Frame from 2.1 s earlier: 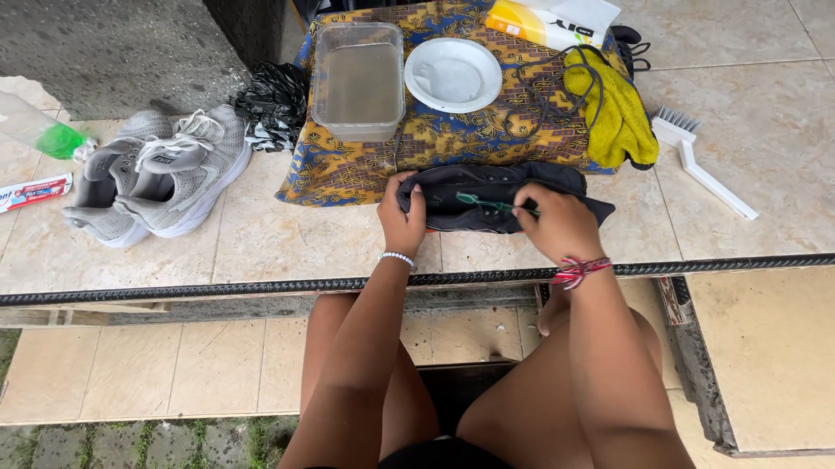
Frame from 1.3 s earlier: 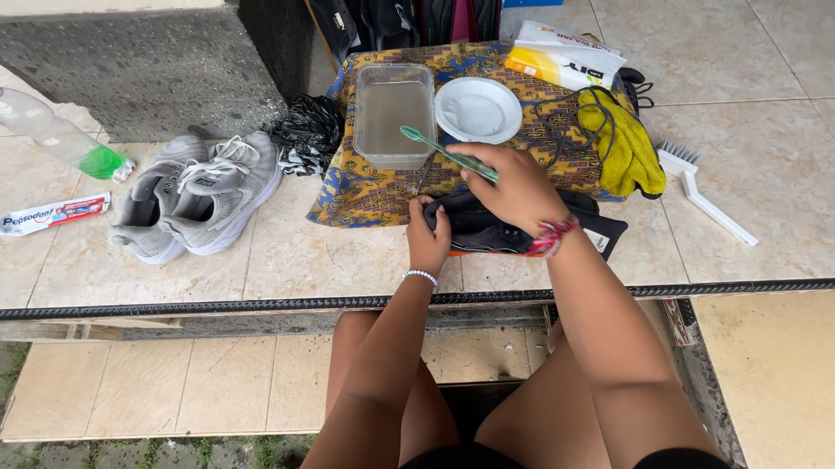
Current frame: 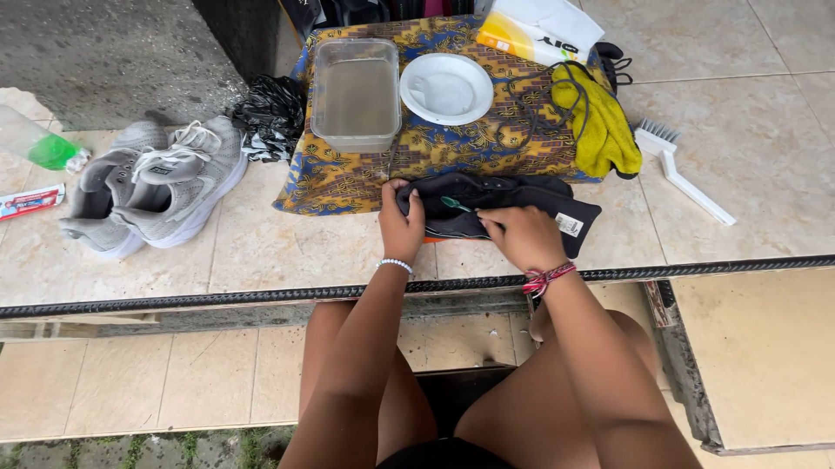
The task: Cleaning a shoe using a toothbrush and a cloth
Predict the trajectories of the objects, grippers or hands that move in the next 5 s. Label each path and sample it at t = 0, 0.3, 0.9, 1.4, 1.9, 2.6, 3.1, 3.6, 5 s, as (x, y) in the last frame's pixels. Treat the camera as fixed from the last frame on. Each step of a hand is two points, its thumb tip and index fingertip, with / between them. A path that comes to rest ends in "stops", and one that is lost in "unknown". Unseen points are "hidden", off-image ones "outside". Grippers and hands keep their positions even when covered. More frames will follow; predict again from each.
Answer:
green toothbrush: (470, 210) (501, 209) (507, 208) (494, 216) (482, 223) (473, 212) (502, 216) (500, 211) (496, 216)
left hand: (411, 191)/(405, 184) (413, 191)/(408, 183) (411, 192)/(406, 185) (414, 193)/(408, 186) (412, 192)/(408, 187) (414, 191)/(408, 185) (414, 190)/(409, 187) (413, 189)/(407, 187) (455, 189)/(445, 178)
right hand: (487, 225)/(476, 218) (520, 224)/(511, 220) (531, 226)/(518, 216) (510, 228)/(500, 221) (489, 230)/(484, 226) (485, 217)/(479, 213) (516, 218)/(511, 214) (511, 214)/(507, 209) (498, 223)/(495, 216)

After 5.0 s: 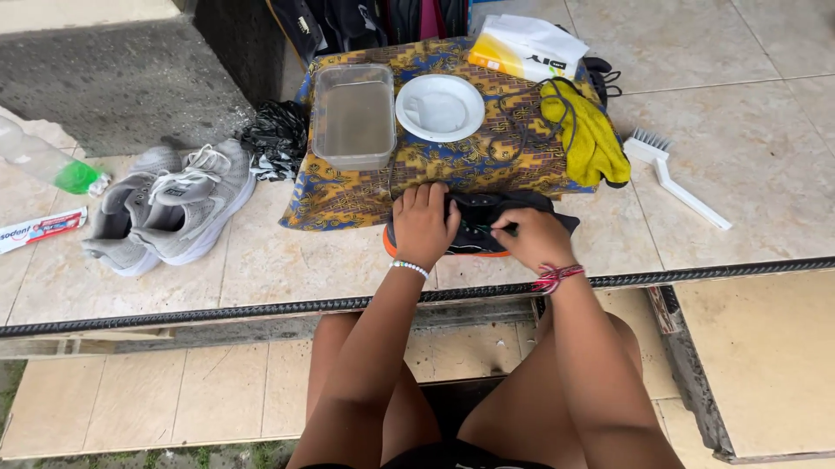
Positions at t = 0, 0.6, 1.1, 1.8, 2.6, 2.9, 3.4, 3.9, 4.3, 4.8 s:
green toothbrush: (493, 228) (473, 225) (485, 119) (480, 134) stops
yellow and dark grey cloth: (587, 135) (587, 135) (587, 135) (587, 135) (588, 163) (639, 193) (645, 241) (627, 250) (546, 223) (480, 220)
left hand: (452, 203)/(442, 193) (427, 201)/(423, 194) (427, 202)/(421, 196) (421, 208)/(417, 194) (420, 207)/(416, 193) (422, 208)/(418, 193) (499, 272)/(505, 257) (512, 234)/(508, 191) (484, 240)/(483, 230) (459, 210)/(464, 197)
right hand: (494, 235)/(491, 228) (497, 231)/(491, 227) (519, 159)/(505, 134) (494, 167)/(507, 131) (611, 186)/(619, 184) (677, 207)/(676, 202) (720, 239)/(705, 236) (706, 264)/(651, 213) (536, 207)/(573, 185) (496, 208)/(515, 179)

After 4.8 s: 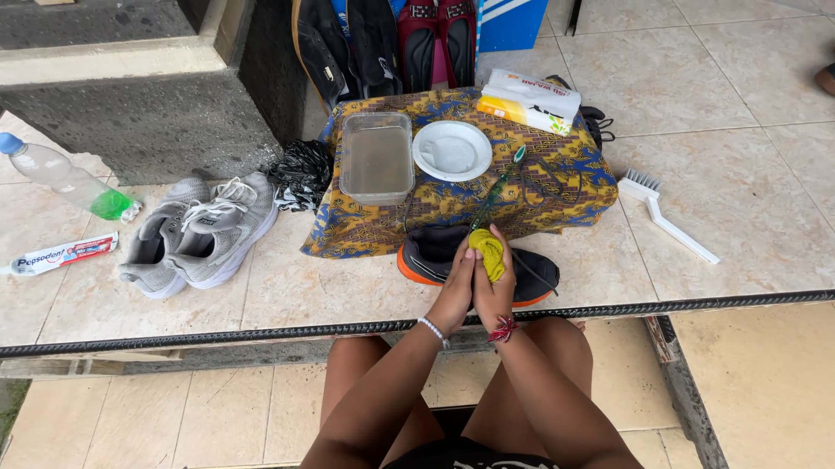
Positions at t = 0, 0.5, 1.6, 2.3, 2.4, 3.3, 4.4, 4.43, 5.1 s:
yellow and dark grey cloth: (488, 253) (496, 249) (486, 267) (496, 283) (502, 271) (518, 232) (531, 263) (529, 263) (481, 279)
left hand: (472, 247)/(475, 233) (483, 258)/(496, 248) (460, 275)/(437, 259) (461, 277)/(434, 255) (461, 279)/(432, 258) (457, 272)/(432, 256) (463, 298)/(441, 245) (461, 297)/(440, 246) (460, 291)/(437, 243)
right hand: (503, 243)/(521, 218) (491, 246)/(500, 221) (482, 279)/(487, 241) (486, 267)/(487, 240) (496, 246)/(494, 223) (553, 225)/(564, 207) (519, 279)/(509, 247) (514, 279)/(506, 246) (482, 269)/(483, 242)

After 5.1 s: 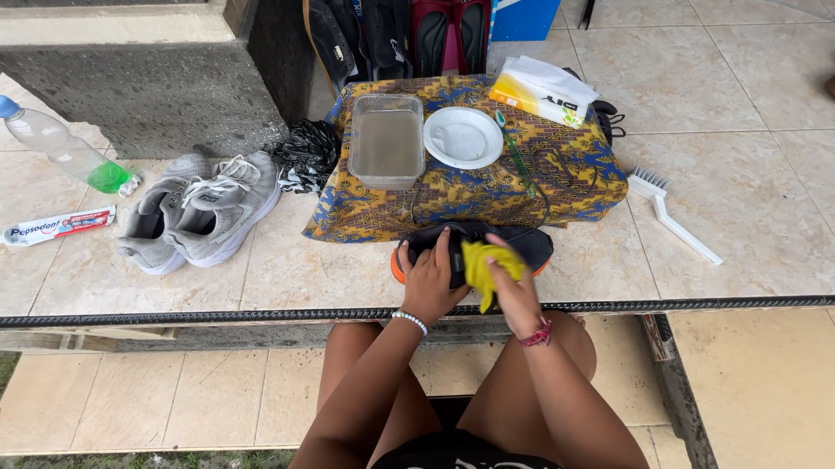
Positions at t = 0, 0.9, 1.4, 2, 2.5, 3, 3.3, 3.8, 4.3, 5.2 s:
yellow and dark grey cloth: (489, 268) (490, 267) (489, 241) (491, 258) (522, 265) (480, 262) (502, 272) (549, 235) (530, 236) (532, 234)
left hand: (465, 280)/(445, 231) (467, 280)/(449, 234) (468, 274)/(455, 253) (465, 256)/(449, 219) (482, 296)/(485, 264) (455, 290)/(421, 230) (438, 298)/(408, 219) (431, 280)/(425, 260) (436, 281)/(440, 273) (429, 273)/(411, 245)
right hand: (490, 259)/(492, 231) (505, 243)/(499, 239) (480, 237)/(486, 231) (498, 234)/(497, 238) (543, 237)/(536, 232) (455, 250)/(462, 223) (511, 257)/(500, 235) (576, 198)/(582, 193) (525, 218)/(548, 213) (539, 227)/(548, 208)

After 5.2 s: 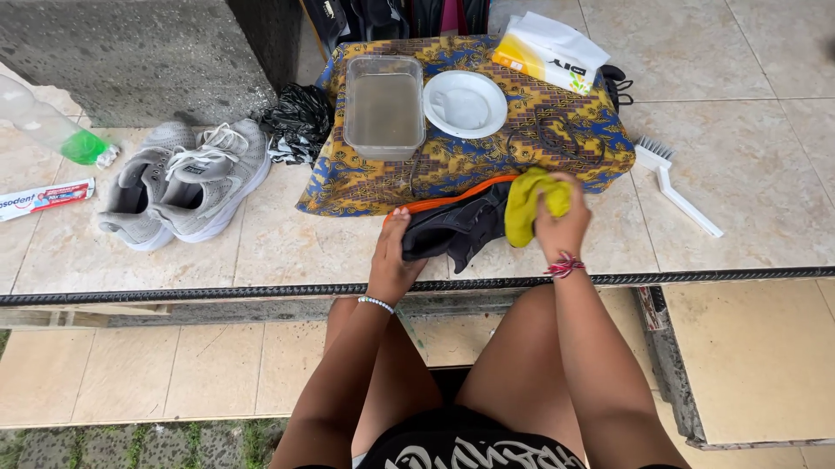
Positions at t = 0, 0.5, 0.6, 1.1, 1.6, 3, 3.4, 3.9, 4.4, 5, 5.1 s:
black sneaker with orange sole: (472, 219) (478, 229) (476, 229) (484, 227) (483, 223) (478, 223) (494, 218) (498, 220) (492, 225) (488, 224) (494, 219)
yellow and dark grey cloth: (535, 202) (532, 200) (527, 200) (486, 211) (556, 202) (539, 193) (489, 212) (457, 238) (537, 208) (499, 214) (470, 223)
left hand: (429, 244)/(410, 215) (443, 248)/(438, 229) (443, 250)/(439, 230) (443, 248)/(437, 230) (442, 243)/(433, 225) (446, 245)/(437, 227) (444, 248)/(435, 229) stops
right hand: (542, 195)/(553, 175) (509, 212)/(501, 187) (501, 216)/(497, 182) (482, 209)/(491, 187) (539, 214)/(544, 184) (505, 190)/(505, 163) (448, 223)/(446, 203) (433, 262)/(430, 216) (544, 230)/(534, 197) (477, 240)/(478, 214) (450, 248)/(450, 220)

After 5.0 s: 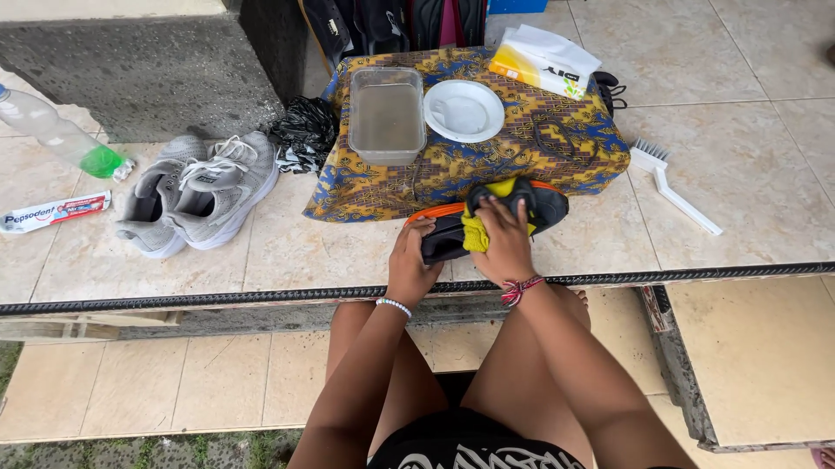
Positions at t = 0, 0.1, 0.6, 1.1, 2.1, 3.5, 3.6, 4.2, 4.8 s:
black sneaker with orange sole: (485, 225) (491, 221) (478, 232) (486, 223) (484, 220) (476, 227) (477, 230) (469, 225) (467, 219)
yellow and dark grey cloth: (496, 216) (468, 226) (504, 196) (424, 240) (543, 207) (522, 212) (520, 218) (511, 222) (507, 223)
left hand: (443, 252)/(433, 229) (442, 253)/(432, 231) (439, 251)/(416, 228) (406, 235)/(395, 205) (434, 254)/(432, 214) (468, 205)/(472, 193) (481, 199)/(482, 185) (487, 200)/(491, 198) (509, 185)/(513, 192)
right hand: (476, 242)/(476, 216) (449, 250)/(449, 223) (506, 192)/(519, 175) (418, 269)/(415, 240) (532, 219)/(548, 197) (500, 221)/(518, 208) (500, 225)/(519, 213) (500, 225)/(517, 214) (497, 230)/(498, 207)

